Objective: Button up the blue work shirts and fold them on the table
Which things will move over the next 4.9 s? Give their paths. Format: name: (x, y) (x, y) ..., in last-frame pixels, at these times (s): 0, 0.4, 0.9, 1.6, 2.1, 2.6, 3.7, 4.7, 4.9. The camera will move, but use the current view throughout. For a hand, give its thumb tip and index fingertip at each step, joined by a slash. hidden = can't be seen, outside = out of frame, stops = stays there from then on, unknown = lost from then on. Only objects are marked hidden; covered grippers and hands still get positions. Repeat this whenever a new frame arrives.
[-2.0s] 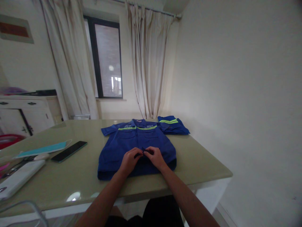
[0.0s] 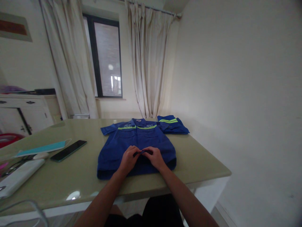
blue short-sleeved work shirt with reflective stripes: (138, 142) (139, 142) (138, 142) (138, 142) (138, 143) (138, 144) (138, 147) (137, 149) (137, 150)
left hand: (140, 152)/(141, 153) (138, 153)/(141, 154) (141, 154)/(143, 154) (141, 152)/(143, 152) (142, 153)/(144, 153) (142, 156)/(144, 157) (111, 183)/(117, 168) (135, 155)/(142, 152) (140, 156)/(144, 156)
right hand: (142, 152)/(142, 151) (143, 153)/(142, 153) (146, 152)/(144, 153) (144, 153)/(144, 155) (144, 155)/(143, 153) (146, 157)/(142, 156) (170, 165)/(168, 157) (142, 158)/(144, 156) (147, 153)/(146, 154)

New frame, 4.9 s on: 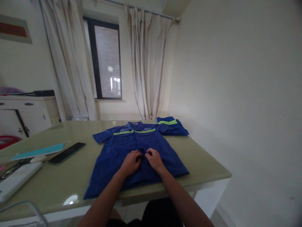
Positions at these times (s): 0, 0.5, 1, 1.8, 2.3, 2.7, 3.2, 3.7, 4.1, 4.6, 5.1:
left hand: (139, 158)/(143, 158) (138, 158)/(142, 158) (139, 157)/(143, 156) (138, 154)/(142, 154) (140, 157)/(141, 150) (139, 157)/(143, 153) (137, 156)/(141, 155) (140, 153)/(141, 152) (140, 154)/(141, 153) (140, 157)/(143, 155) (141, 157)/(144, 156)
right hand: (146, 155)/(145, 156) (144, 151)/(142, 154) (142, 159)/(142, 151) (143, 155)/(142, 154) stops

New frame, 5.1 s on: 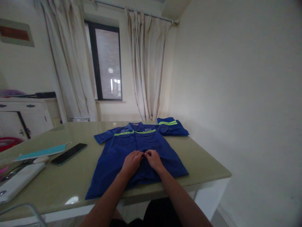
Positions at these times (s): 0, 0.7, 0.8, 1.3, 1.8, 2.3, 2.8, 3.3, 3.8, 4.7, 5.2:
blue short-sleeved work shirt with reflective stripes: (137, 153) (137, 153) (137, 153) (137, 157) (136, 162) (137, 165) stops
left hand: (141, 157)/(145, 156) (141, 156)/(143, 157) (141, 156)/(143, 156) (135, 163)/(138, 155) (138, 171)/(141, 165) (138, 171)/(143, 169) (137, 156)/(139, 156) (138, 156)/(141, 155) (137, 155)/(141, 151) (136, 153)/(138, 152) (139, 155)/(140, 154)
right hand: (145, 154)/(143, 156) (144, 154)/(142, 156) (144, 155)/(142, 156) (141, 169)/(143, 163) (137, 156)/(141, 151) (146, 151)/(144, 152) (140, 153)/(142, 153) (143, 150)/(141, 155) (141, 155)/(140, 154) (141, 154)/(142, 155) (143, 151)/(144, 154)

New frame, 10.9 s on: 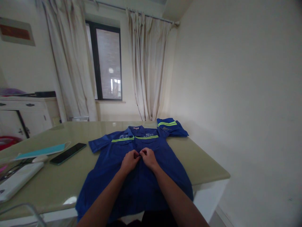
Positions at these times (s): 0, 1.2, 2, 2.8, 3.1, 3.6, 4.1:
blue short-sleeved work shirt with reflective stripes: (136, 166) (137, 165) (138, 165) (135, 173) stops
left hand: (139, 157)/(138, 157) (142, 155)/(141, 153) (140, 156)/(141, 156) (134, 163)/(137, 158) (135, 155)/(135, 154) stops

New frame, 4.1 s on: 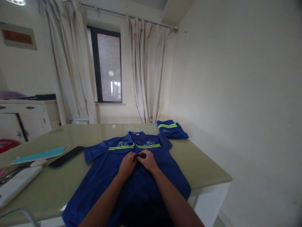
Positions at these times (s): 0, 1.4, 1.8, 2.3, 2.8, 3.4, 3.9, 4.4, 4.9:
left hand: (135, 157)/(137, 160) (137, 159)/(137, 159) (136, 158)/(138, 157) (136, 159)/(139, 153) (136, 158)/(140, 153) (135, 158)/(139, 156) stops

